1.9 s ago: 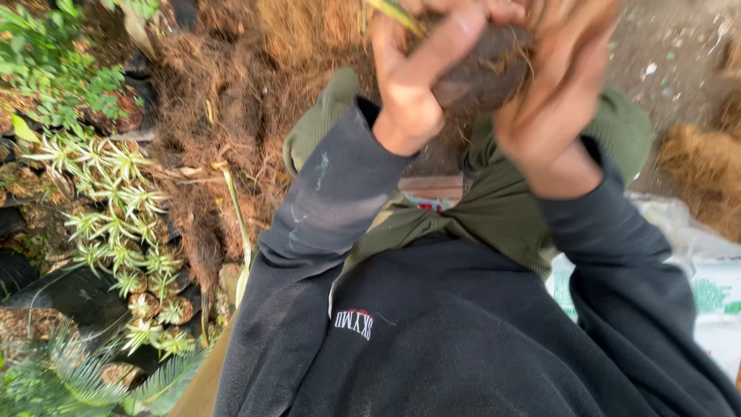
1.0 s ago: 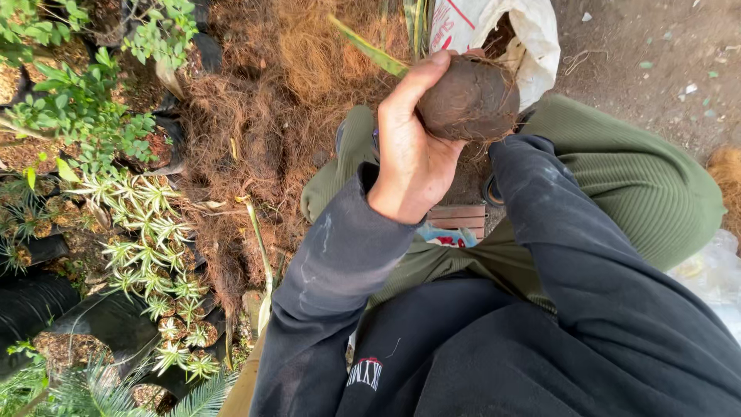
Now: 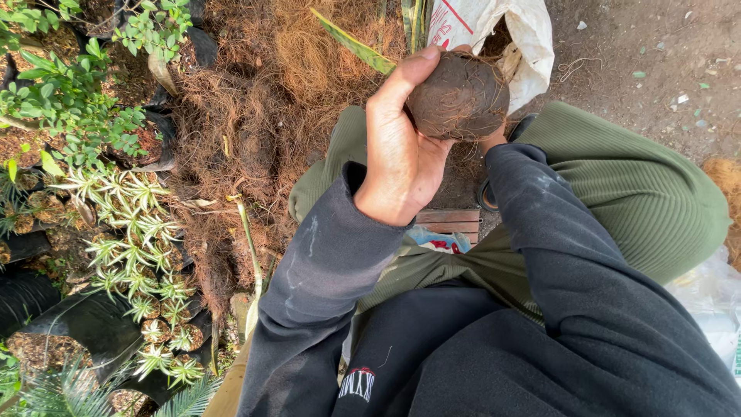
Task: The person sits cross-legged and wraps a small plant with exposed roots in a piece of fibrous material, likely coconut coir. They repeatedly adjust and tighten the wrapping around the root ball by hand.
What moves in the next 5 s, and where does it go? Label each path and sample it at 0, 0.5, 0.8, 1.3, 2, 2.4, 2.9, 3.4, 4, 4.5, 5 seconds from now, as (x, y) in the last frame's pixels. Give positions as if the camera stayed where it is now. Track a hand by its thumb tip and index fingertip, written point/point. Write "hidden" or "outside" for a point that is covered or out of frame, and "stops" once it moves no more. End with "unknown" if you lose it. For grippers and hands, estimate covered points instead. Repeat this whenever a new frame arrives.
snake plant with soil root ball: (459, 96) (463, 91) (456, 110) (441, 136) (440, 136) (440, 143) (436, 146) (441, 141) (440, 170) (454, 214) (450, 178)
clump of dark soil: hidden hidden hidden (505, 29) (548, 77) (559, 128) (546, 104) (501, 169) hidden hidden hidden
left hand: (420, 60)/(448, 52) (426, 56)/(452, 45) (423, 55)/(448, 57) (400, 73)/(427, 91) (409, 78)/(434, 89) (406, 87)/(430, 96) (407, 91)/(428, 100) (414, 88)/(427, 93) (412, 114)/(433, 122) (413, 191)/(447, 185) (359, 86)/(409, 43)
right hand: (468, 59)/(457, 60) (462, 65)/(449, 71) (466, 69)/(440, 77) (501, 17)/(483, 23) (579, 71)/(544, 40) (534, 145)/(545, 98) (545, 105)/(526, 49) (462, 157)/(478, 112) (499, 201)/(518, 106) (463, 264)/(480, 85) (442, 245)/(439, 120)

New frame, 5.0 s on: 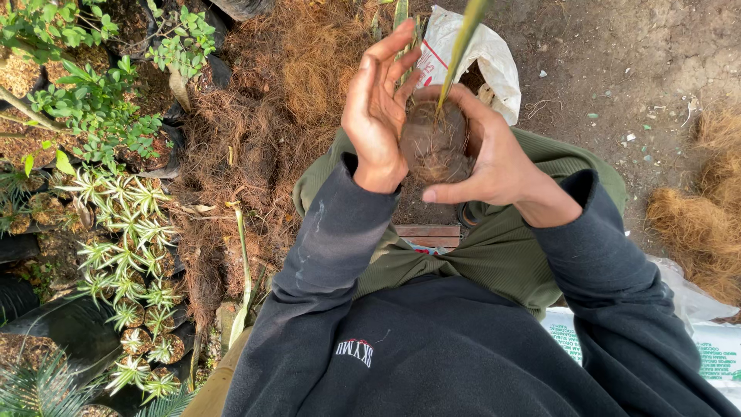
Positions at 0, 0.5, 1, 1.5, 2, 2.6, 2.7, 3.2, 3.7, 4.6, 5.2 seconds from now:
snake plant with soil root ball: (435, 141) (443, 110) (443, 108) (455, 114) (458, 125) (450, 124) (448, 125) (440, 108) (469, 101) (500, 97) (511, 93)
left hand: (363, 64)/(403, 36) (381, 89)/(431, 50) (367, 81)/(428, 46) (421, 76)/(429, 39) (419, 73)/(440, 35) (402, 72)/(425, 47) (404, 72)/(428, 50) (389, 64)/(416, 48) (400, 77)/(434, 47) (490, 116)/(483, 62) (496, 121)/(490, 60)
right hand: (429, 197)/(426, 91) (425, 181)/(447, 53) (426, 166)/(442, 63) (436, 156)/(449, 83) (437, 149)/(459, 104) (462, 101)/(454, 83) (465, 96)/(455, 87) (445, 129)/(442, 69) (480, 108)/(481, 58) (514, 84)/(517, 48) (527, 69)/(523, 37)

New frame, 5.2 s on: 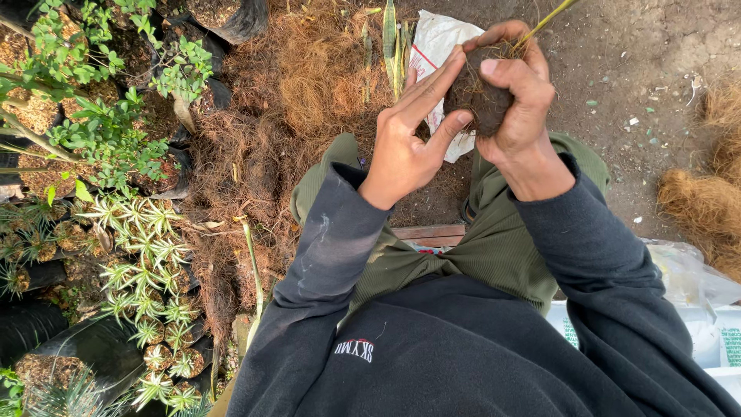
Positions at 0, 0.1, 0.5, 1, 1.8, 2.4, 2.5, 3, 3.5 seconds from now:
snake plant with soil root ball: (483, 90) (483, 86) (484, 85) (476, 83) (468, 84) (463, 93) (464, 88) (463, 94) (463, 95)
left hand: (471, 119)/(457, 61) (473, 118)/(456, 60) (467, 116)/(456, 64) (457, 103)/(444, 73) (455, 86)/(447, 52) (445, 91)/(441, 66) (443, 91)/(440, 68) (441, 86)/(440, 72) (437, 84)/(439, 79)
right hand: (495, 67)/(490, 36) (499, 62)/(489, 34) (503, 59)/(495, 30) (487, 57)/(478, 33) (480, 50)/(468, 34) (472, 62)/(460, 44) (472, 61)/(461, 43) (466, 72)/(460, 49) (466, 78)/(461, 52)

